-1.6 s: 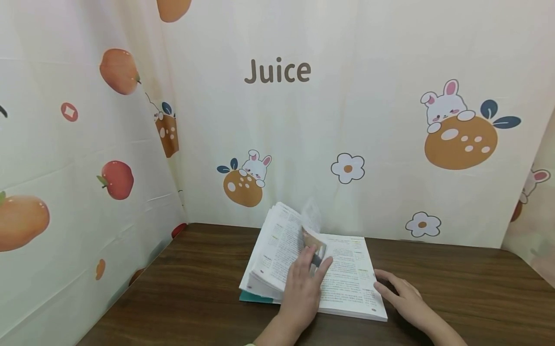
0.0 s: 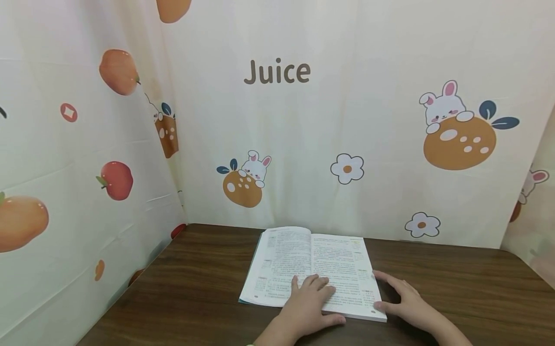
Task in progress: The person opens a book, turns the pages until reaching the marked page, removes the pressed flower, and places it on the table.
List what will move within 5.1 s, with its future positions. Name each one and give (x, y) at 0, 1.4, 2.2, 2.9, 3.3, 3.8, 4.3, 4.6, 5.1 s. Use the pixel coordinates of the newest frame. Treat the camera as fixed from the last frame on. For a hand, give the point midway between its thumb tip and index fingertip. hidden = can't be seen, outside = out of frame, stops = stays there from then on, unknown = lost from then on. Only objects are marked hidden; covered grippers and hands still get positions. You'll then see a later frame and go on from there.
pink pressed flower sprig: hidden hidden (337, 263) (337, 263) (337, 263) (336, 263) (360, 257) (400, 253) (396, 260)
left hand: (343, 308) (325, 273) (320, 293) (322, 286) (319, 284) (296, 277) (266, 265) stops
right hand: (375, 289) (376, 277) (374, 282) (372, 285) (356, 285) (356, 291) (380, 279) (420, 276) (416, 278)

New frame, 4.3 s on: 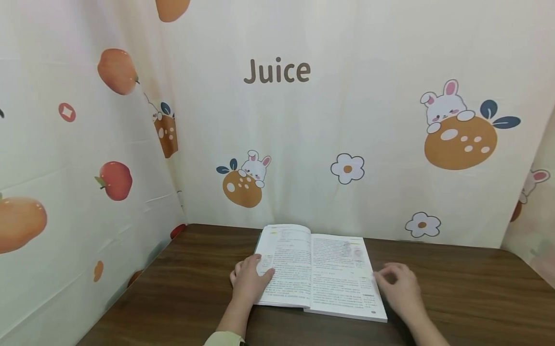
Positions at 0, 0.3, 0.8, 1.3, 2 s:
paperback book with teal cover: (311, 272) (311, 272) (311, 272) (311, 271) (344, 272)
pink pressed flower sprig: (361, 258) (401, 253) (396, 260) stops
left hand: (266, 265) (266, 265) (263, 264) (252, 255) (321, 281)
right hand: (381, 280) (421, 277) (417, 278) (369, 279) unknown

